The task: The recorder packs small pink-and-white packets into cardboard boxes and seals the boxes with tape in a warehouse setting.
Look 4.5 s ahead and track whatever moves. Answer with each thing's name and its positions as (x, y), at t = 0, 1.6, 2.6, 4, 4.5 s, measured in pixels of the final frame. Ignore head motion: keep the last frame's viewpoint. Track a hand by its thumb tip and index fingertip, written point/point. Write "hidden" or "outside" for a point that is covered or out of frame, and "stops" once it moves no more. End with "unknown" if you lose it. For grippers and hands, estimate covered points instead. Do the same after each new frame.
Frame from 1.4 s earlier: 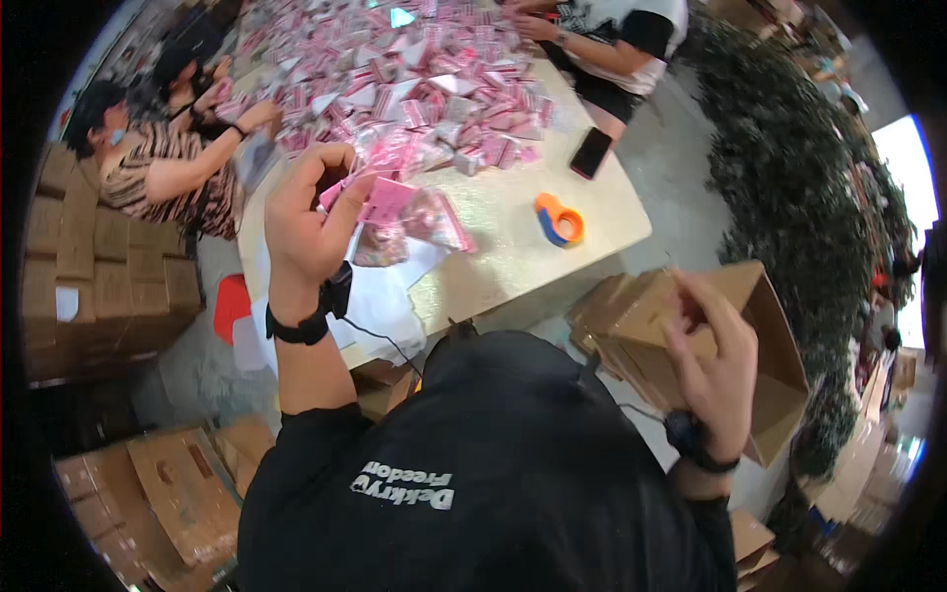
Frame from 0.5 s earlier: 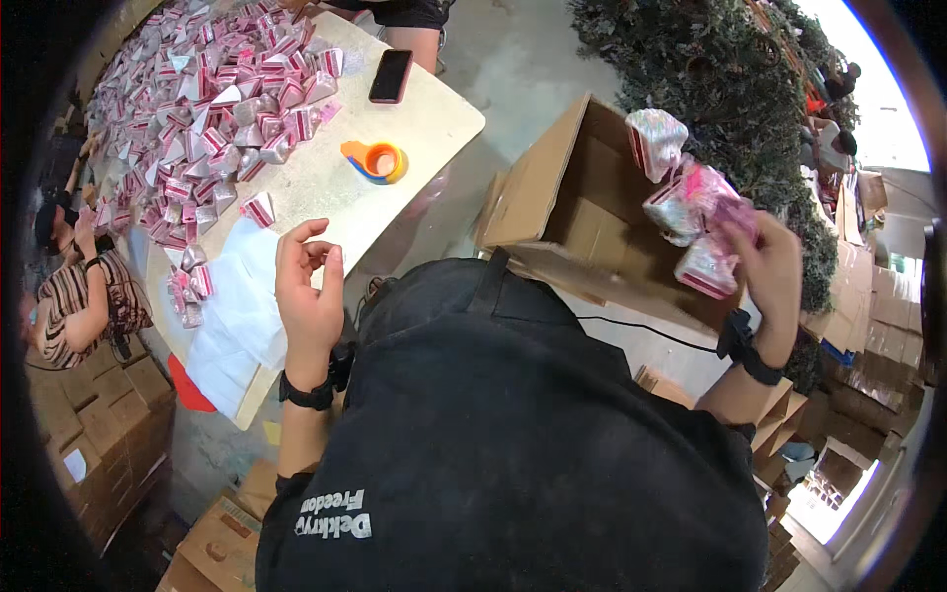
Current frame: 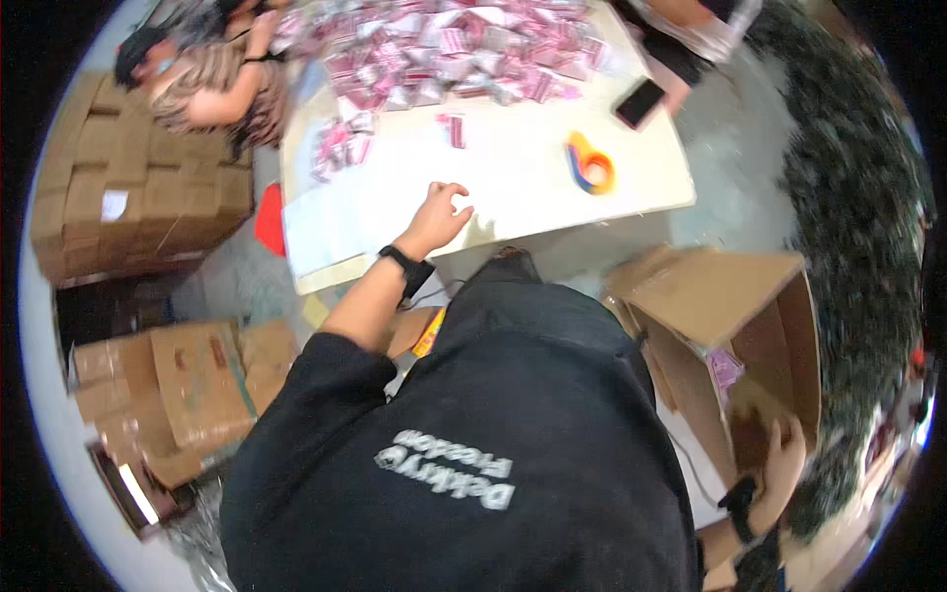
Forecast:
bunch of pink-and-white packets: (340, 148) (332, 96) (671, 366) (704, 363) (704, 363)
left hand: (471, 210)/(465, 195) (304, 85)/(310, 77) (724, 312)/(730, 321) unknown
right hand: (777, 421)/(787, 413) (739, 406)/(742, 415) (674, 442)/(698, 430) (688, 393)/(698, 412) (710, 389)/(724, 398)

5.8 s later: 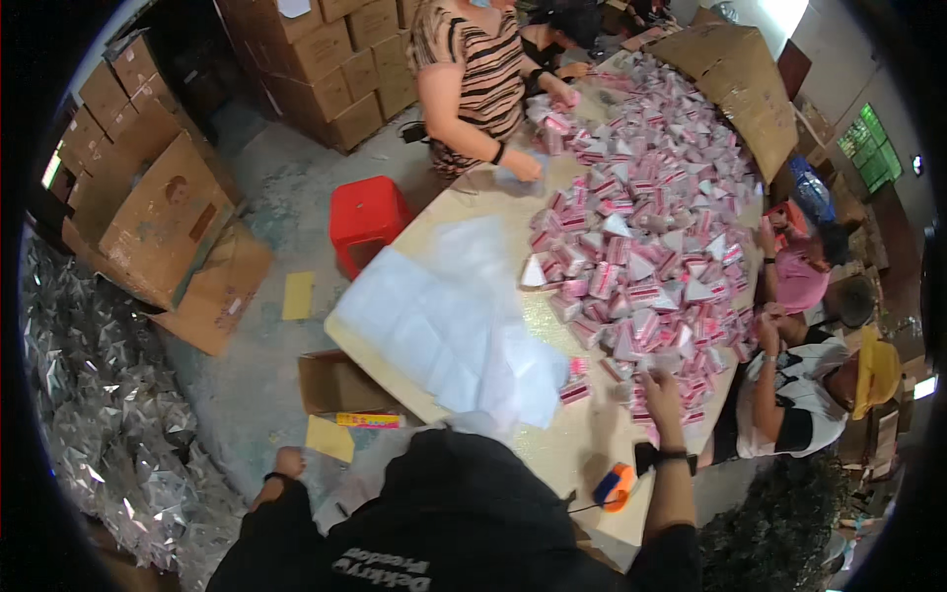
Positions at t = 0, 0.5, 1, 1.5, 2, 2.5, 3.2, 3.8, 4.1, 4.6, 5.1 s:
bunch of pink-and-white packets with pink tags: hidden hidden (593, 383) (553, 426) (537, 419) (512, 397) (511, 394) (513, 397) (527, 401) (518, 401) (542, 419)
bunch of pink-and-white packets: hidden hidden hidden (640, 416) (640, 416) (640, 416) (613, 427) outside outside outside hidden
left hand: (313, 453)/(310, 457) (341, 476)/(347, 478) (340, 418)/(338, 420) (536, 403)/(550, 381) (524, 412)/(528, 404) (508, 400)/(512, 394) (493, 388)/(496, 381) (504, 378)/(505, 374) (523, 378)/(523, 373) (518, 379)/(519, 374) (538, 404)/(540, 395)
right hand: (645, 379)/(652, 376) (623, 341)/(631, 358) (612, 363)/(609, 376) (571, 432)/(575, 425) (543, 428)/(552, 421) (561, 401)/(576, 392) (615, 439)/(623, 435) unknown

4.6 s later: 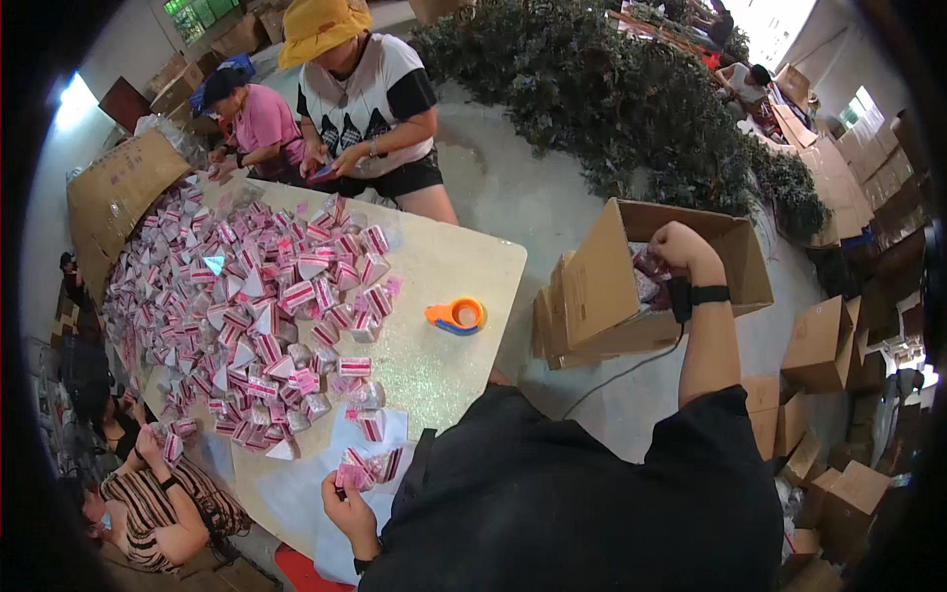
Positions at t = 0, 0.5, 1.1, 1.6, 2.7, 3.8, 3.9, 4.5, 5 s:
bunch of pink-and-white packets with pink tags: (367, 469) (366, 457) (363, 476) (361, 478) (371, 468) (375, 460) stops
pink-and-white packet: (368, 397) (368, 397) (368, 397) (368, 397) (368, 397) (368, 397) (368, 397) (369, 400) (390, 427)
left hand: (345, 477)/(342, 475) (350, 468)/(345, 464) (381, 496)/(343, 469) (353, 492)/(341, 468) (368, 458)/(378, 453) (354, 444)/(357, 444) (360, 437)/(357, 435) (360, 456)/(364, 445) (396, 435)/(376, 423)
right hand: (654, 249)/(654, 248) (466, 324)/(461, 306) (374, 466)/(362, 452) (363, 477)/(362, 466) (384, 475)/(343, 457) (376, 427)/(375, 409) (380, 448)/(371, 429) (379, 407)/(362, 394) (411, 418)/(384, 412)

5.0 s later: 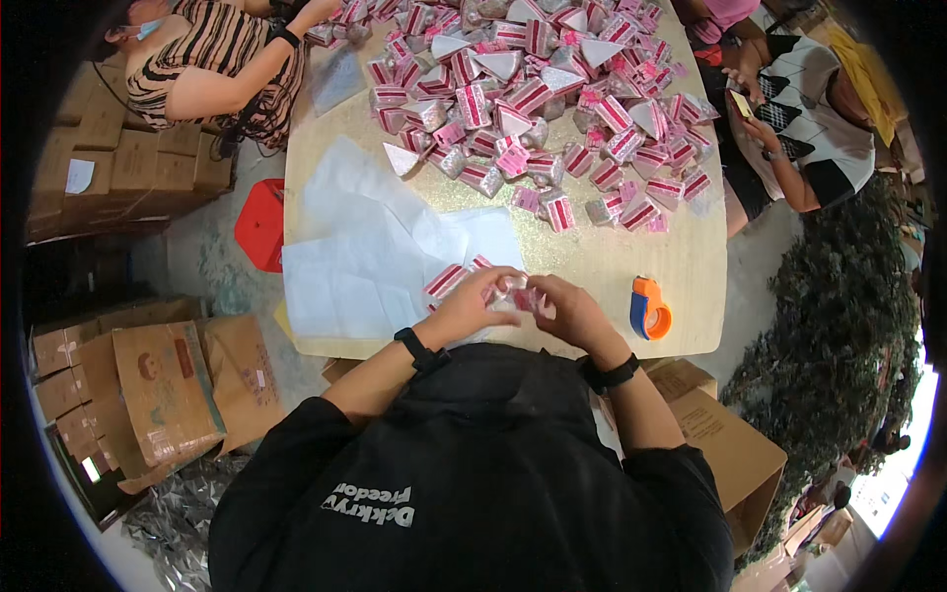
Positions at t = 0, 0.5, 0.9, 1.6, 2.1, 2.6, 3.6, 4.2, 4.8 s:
bunch of pink-and-white packets with pink tags: (476, 293) (469, 300) (454, 308) (488, 317) (455, 308) (468, 305) (484, 312) (479, 320) (459, 320)
pink-and-white packet: (545, 167) (545, 167) (545, 167) (545, 167) (547, 206) (525, 315) (533, 266) hidden hidden
left hand: (515, 313)/(515, 279) (501, 313)/(494, 307) (454, 297)/(445, 285) (497, 328)/(499, 285) (424, 295)/(438, 264) (439, 296)/(452, 248) (451, 274)/(478, 250) (445, 279)/(481, 269) (489, 335)/(469, 282)
right hand: (536, 316)/(530, 282) (510, 269)/(490, 247) (524, 227)/(533, 210) (485, 323)/(491, 299) (527, 243)/(531, 213) (530, 289)/(546, 270) (459, 330)/(494, 291) (466, 333)/(495, 294) (474, 347)/(485, 293)

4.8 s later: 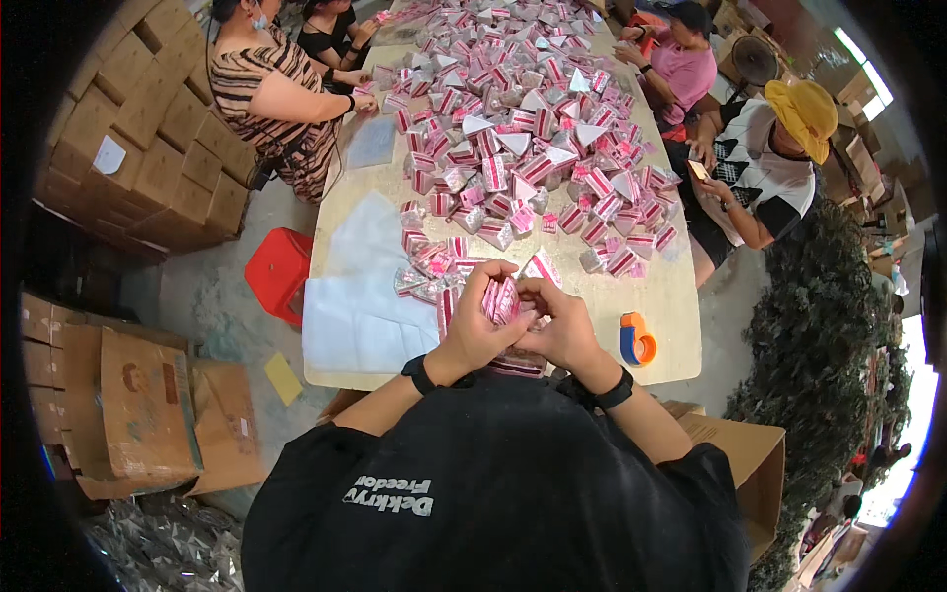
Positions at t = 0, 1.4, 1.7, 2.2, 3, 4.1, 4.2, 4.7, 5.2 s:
bunch of pink-and-white packets with pink tags: (500, 308) (497, 312) (494, 312) (502, 322) (513, 323) (514, 331) (513, 332) (521, 336) (513, 336)
left hand: (526, 314)/(513, 271) (512, 270)/(520, 243) (521, 294)/(526, 258) (531, 296)/(526, 258) (515, 282)/(525, 259) (512, 274)/(533, 265) (508, 267)/(528, 258) (525, 281)/(549, 271) (514, 276)/(538, 271)
right hand: (509, 336)/(519, 291) (522, 317)/(516, 252) (513, 328)/(502, 259) (508, 344)/(505, 275) (525, 335)/(530, 275) (528, 351)/(530, 291) (531, 350)/(533, 292) (518, 350)/(521, 286) (514, 347)/(518, 289)

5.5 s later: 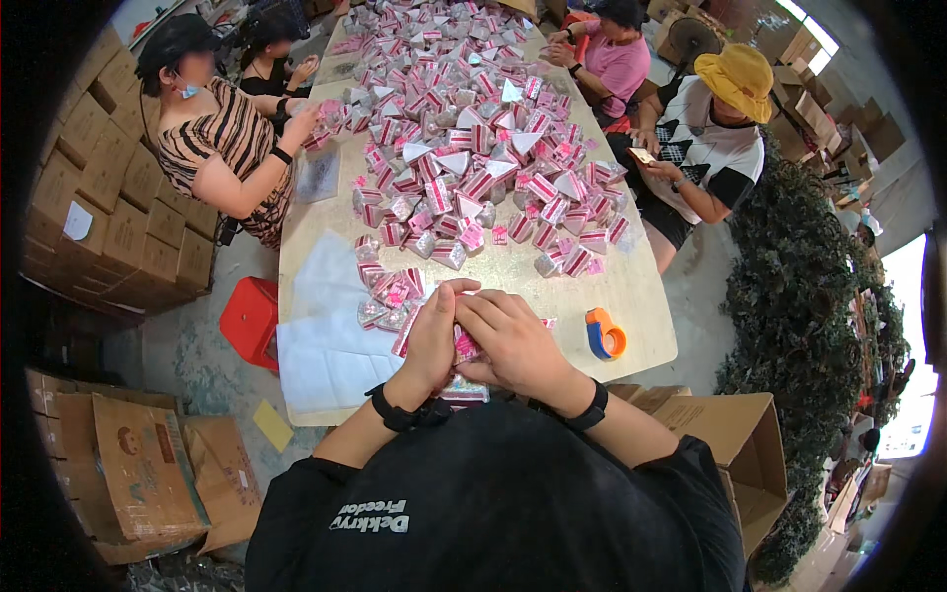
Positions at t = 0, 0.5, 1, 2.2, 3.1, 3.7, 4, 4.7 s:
bunch of pink-and-white packets with pink tags: (462, 351) (470, 352) (474, 351) (567, 307) (568, 291) (534, 346) stops
left hand: (443, 285)/(477, 282) (455, 283)/(491, 295) (451, 283)/(497, 294) (533, 252)/(553, 266) (532, 237)/(549, 250) (492, 281)/(519, 282) (487, 268)/(526, 270) (505, 267)/(545, 265)
right hand: (469, 362)/(457, 305) (474, 366)/(471, 311) (486, 367)/(477, 310) (573, 321)/(560, 269) (567, 304)/(554, 263) (532, 346)/(518, 302) (526, 345)/(515, 298) (539, 349)/(526, 286)

